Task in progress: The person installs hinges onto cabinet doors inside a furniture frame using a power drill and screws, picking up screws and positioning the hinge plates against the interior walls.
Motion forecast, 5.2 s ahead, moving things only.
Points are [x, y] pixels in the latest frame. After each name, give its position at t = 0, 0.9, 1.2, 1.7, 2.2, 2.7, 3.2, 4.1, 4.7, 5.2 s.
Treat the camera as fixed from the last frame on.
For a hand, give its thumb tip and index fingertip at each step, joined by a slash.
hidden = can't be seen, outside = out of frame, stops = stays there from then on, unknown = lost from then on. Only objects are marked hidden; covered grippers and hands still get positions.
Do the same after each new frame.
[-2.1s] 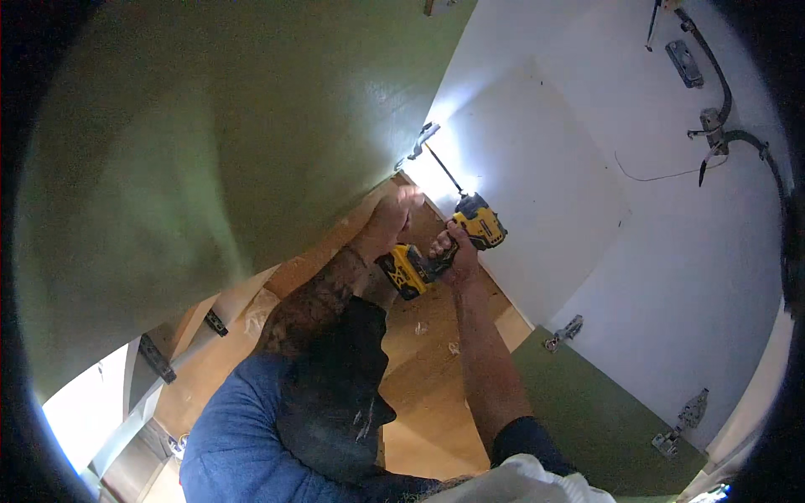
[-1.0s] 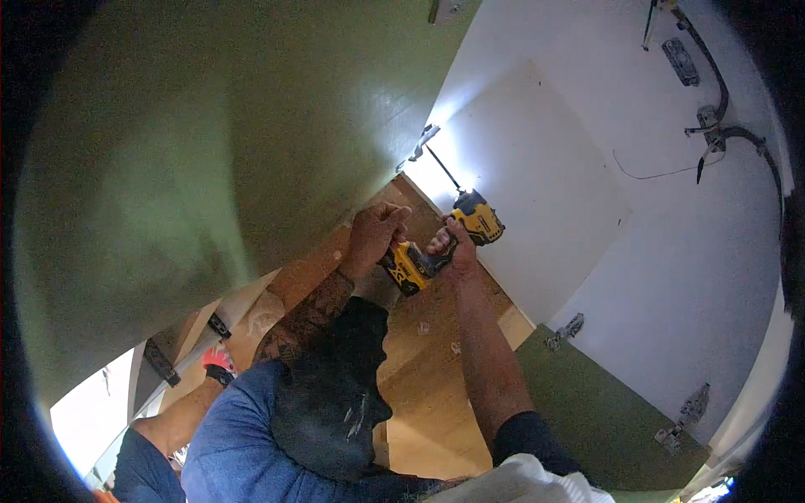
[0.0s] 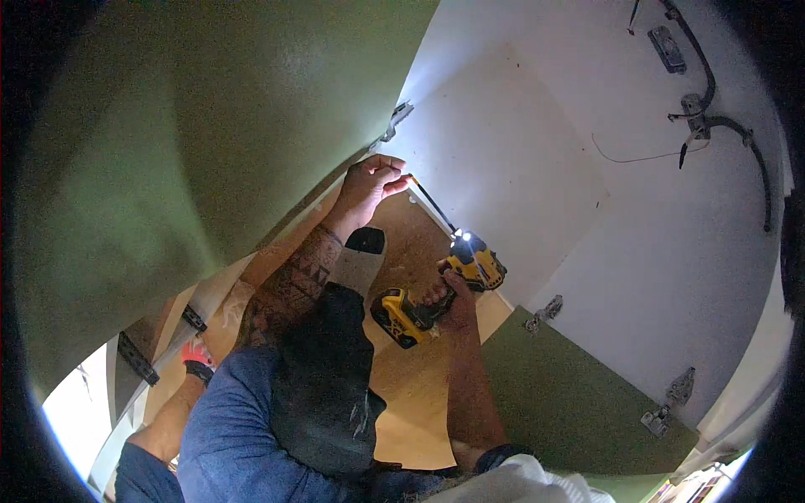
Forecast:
yellow and black cordless drill: [453, 284] [452, 284] [455, 285] [449, 268] [448, 271] [447, 269] [447, 266] [463, 366] [485, 394] [512, 397]
small metal screw: [405, 175] [400, 174] [406, 174] [410, 153] hidden hidden hidden hidden hidden hidden
left hand: [397, 164]/[402, 163] [397, 167]/[401, 162] [405, 170]/[410, 166] [431, 172]/[410, 149] [432, 180]/[396, 145] [407, 236]/[392, 205] [402, 251]/[398, 225] unknown
right hand: [448, 269]/[441, 263] [448, 269]/[441, 262] [451, 269]/[443, 263] [447, 252]/[437, 243] [444, 250]/[435, 243] [440, 246]/[436, 246] [440, 246]/[436, 242] [455, 352]/[461, 335] [474, 401]/[477, 369] [505, 395]/[512, 372]

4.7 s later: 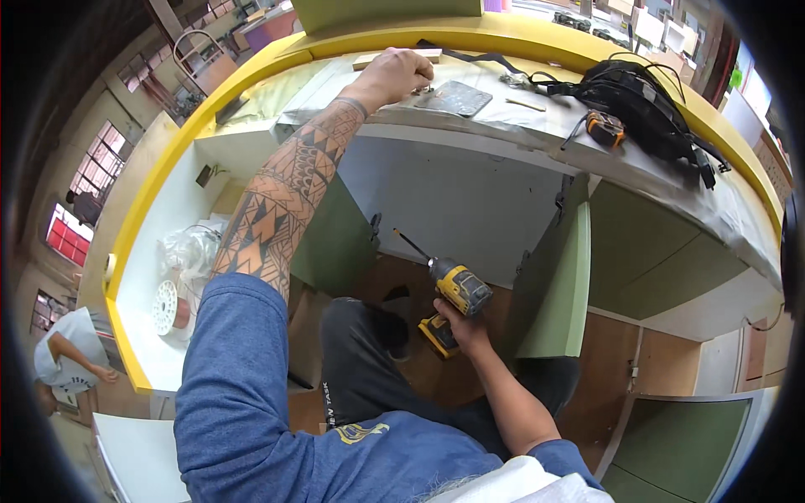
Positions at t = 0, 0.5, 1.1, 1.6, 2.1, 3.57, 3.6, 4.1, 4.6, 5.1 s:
yellow and black cordless drill: [454, 303] [466, 292] [441, 250] [422, 226] [405, 204] [419, 189] [419, 189] [417, 188] [444, 241] [452, 260]
small metal screw: hidden hidden [380, 171] [356, 165] hidden hidden hidden hidden hidden hidden
left hand: [428, 81]/[428, 72] [365, 108]/[363, 99] [372, 164]/[375, 165] [353, 159]/[356, 160] [349, 153]/[340, 155] [369, 158]/[373, 168] [369, 158]/[372, 167] [362, 166]/[359, 159] [386, 103]/[381, 101] [379, 102]/[380, 104]
right hand: [436, 298]/[441, 292] [450, 286]/[450, 276] [428, 244]/[426, 235] [411, 221]/[410, 213] [392, 202]/[391, 195] [406, 190]/[406, 188] [404, 190]/[405, 189] [399, 188]/[400, 187] [427, 239]/[428, 234] [440, 260]/[438, 250]

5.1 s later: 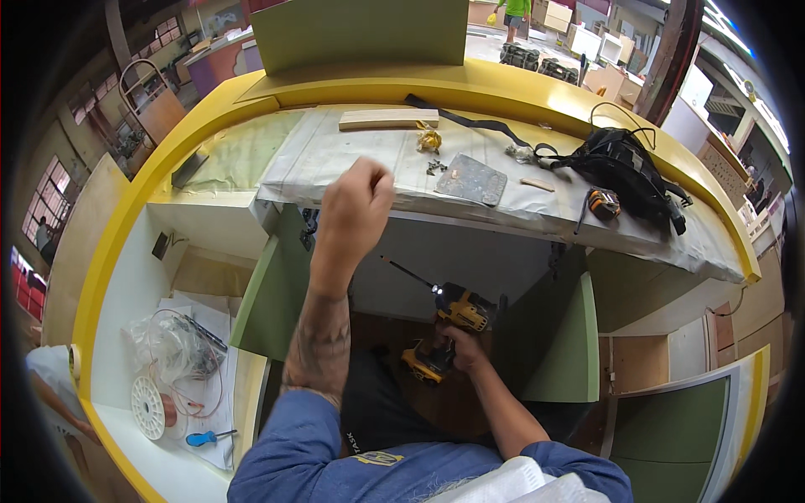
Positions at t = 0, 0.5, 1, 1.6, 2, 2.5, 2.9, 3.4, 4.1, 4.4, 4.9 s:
yellow and black cordless drill: [450, 324] [449, 300] [429, 281] [408, 265] [399, 259] [397, 259] [401, 250] [407, 255] [410, 294] [403, 284] [394, 288]
small metal screw: hidden [373, 223] [355, 213] hidden hidden hidden hidden hidden hidden hidden hidden
left hand: [389, 179]/[388, 180] [370, 221]/[374, 220] [346, 209]/[351, 206] [341, 216]/[325, 208] [342, 216]/[313, 209] [346, 220]/[314, 215] [366, 240]/[337, 227] [386, 249]/[387, 250] [417, 266]/[421, 270] [406, 260]/[407, 266] [401, 267]/[400, 272]
right hand: [439, 326]/[435, 316] [438, 297]/[433, 286] [418, 277]/[413, 269] [396, 265]/[391, 258] [386, 261]/[381, 254] [381, 257]/[380, 252] [382, 253]/[382, 248] [394, 257]/[394, 249] [421, 265]/[424, 256] [437, 163]/[435, 146] [442, 151]/[435, 144]

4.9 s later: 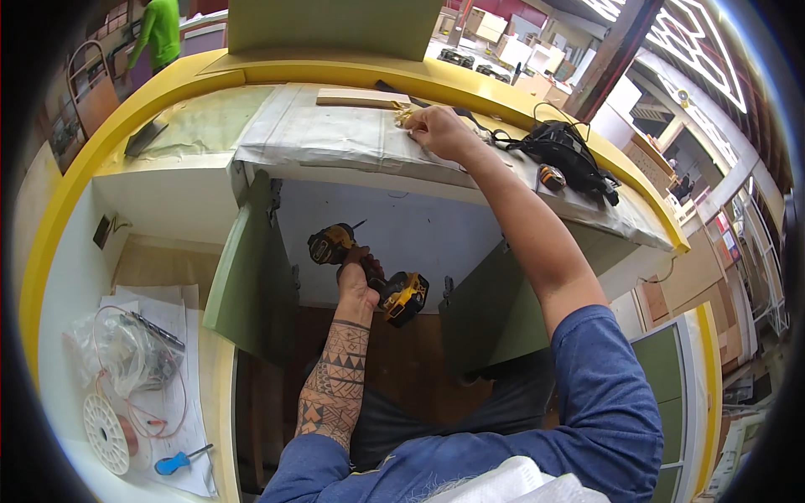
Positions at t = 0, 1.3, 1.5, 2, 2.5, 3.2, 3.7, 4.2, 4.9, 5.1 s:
yellow and black cordless drill: [360, 265] [359, 270] [368, 271] [389, 285] [376, 288] [390, 283] [392, 273] [385, 282] stops
left hand: [367, 243]/[365, 248] [369, 247]/[368, 251] [382, 255]/[380, 258] [405, 270]/[406, 268] [387, 272]/[393, 267] [404, 269]/[405, 267] stops
right hand: [416, 132]/[409, 126] [444, 256]/[440, 244] [434, 301]/[427, 287] [454, 289]/[452, 281] [453, 274]/[452, 266] [457, 281]/[453, 265] [452, 262]/[447, 262] [482, 231]/[478, 230] stops

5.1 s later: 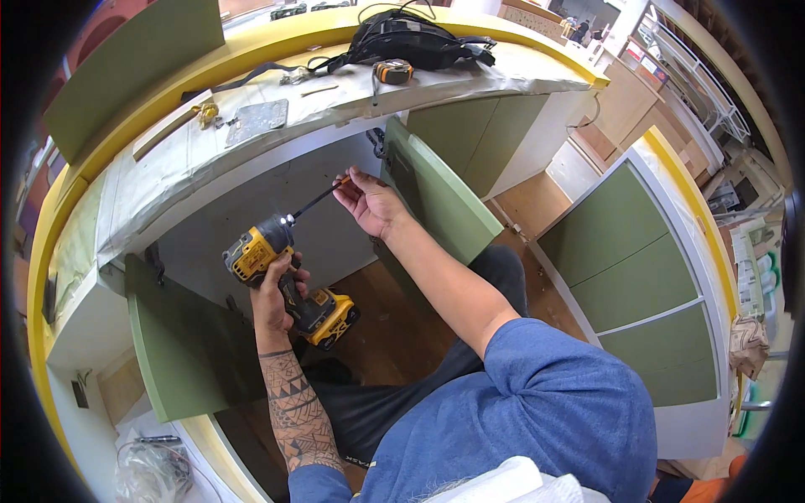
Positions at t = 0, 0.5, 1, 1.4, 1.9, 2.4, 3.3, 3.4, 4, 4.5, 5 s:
yellow and black cordless drill: [284, 280] [293, 277] [306, 276] [322, 294] [342, 289] [341, 289] [342, 287] [340, 287] [342, 283] [344, 281] [289, 283]
small metal screw: [351, 175] [340, 169] [338, 185] [348, 232] [361, 234] hidden hidden hidden hidden hidden hidden
left hand: [286, 251]/[290, 249] [284, 247]/[299, 250] [296, 246]/[307, 251] [318, 270]/[326, 276] [336, 269]/[344, 275] stops
right hand: [356, 165]/[351, 168] [333, 199]/[332, 202] [418, 31]/[426, 35] [421, 39]/[421, 40] [435, 37]/[429, 32] [437, 48]/[427, 32] [431, 45]/[421, 30] [432, 45]/[423, 30] [438, 42]/[431, 29] [418, 57]/[408, 51] [411, 45]/[419, 47]

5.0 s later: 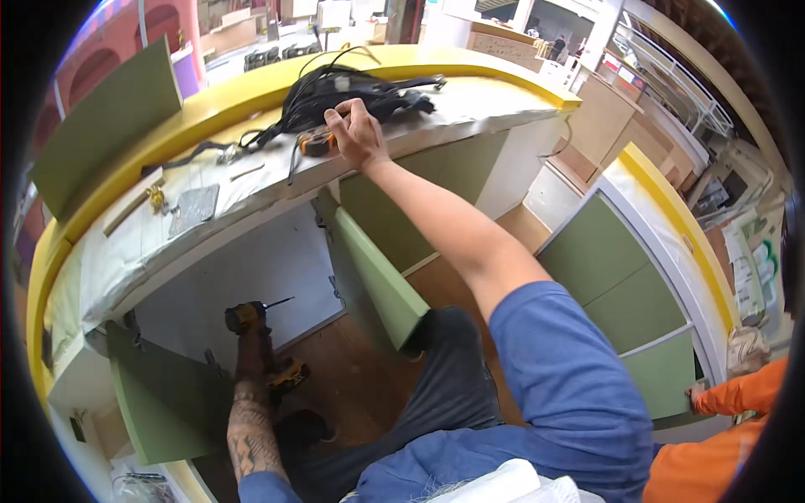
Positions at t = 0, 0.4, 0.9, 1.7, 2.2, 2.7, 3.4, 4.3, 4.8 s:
yellow and black cordless drill: [260, 342] [257, 368] [274, 369] [275, 379] [274, 381] [277, 380] [275, 381] [296, 358] [304, 355]
small metal screw: hidden hidden hidden hidden [316, 287] [317, 282] [301, 279] [317, 298] hidden
left hand: [265, 314]/[270, 322] [250, 345]/[260, 345] [271, 346]/[278, 348] [271, 357]/[279, 355] [273, 363]/[282, 358] [276, 362]/[285, 358] [265, 358]/[280, 353] [289, 338]/[298, 343] [300, 338]/[307, 342]
right hand: [340, 110]/[354, 108] [349, 268]/[329, 231] [344, 347]/[350, 353] [324, 304]/[324, 306] [320, 277]/[317, 278] [320, 275]/[318, 275] [300, 328]/[297, 324] [306, 133]/[302, 97] [293, 143]/[292, 102]

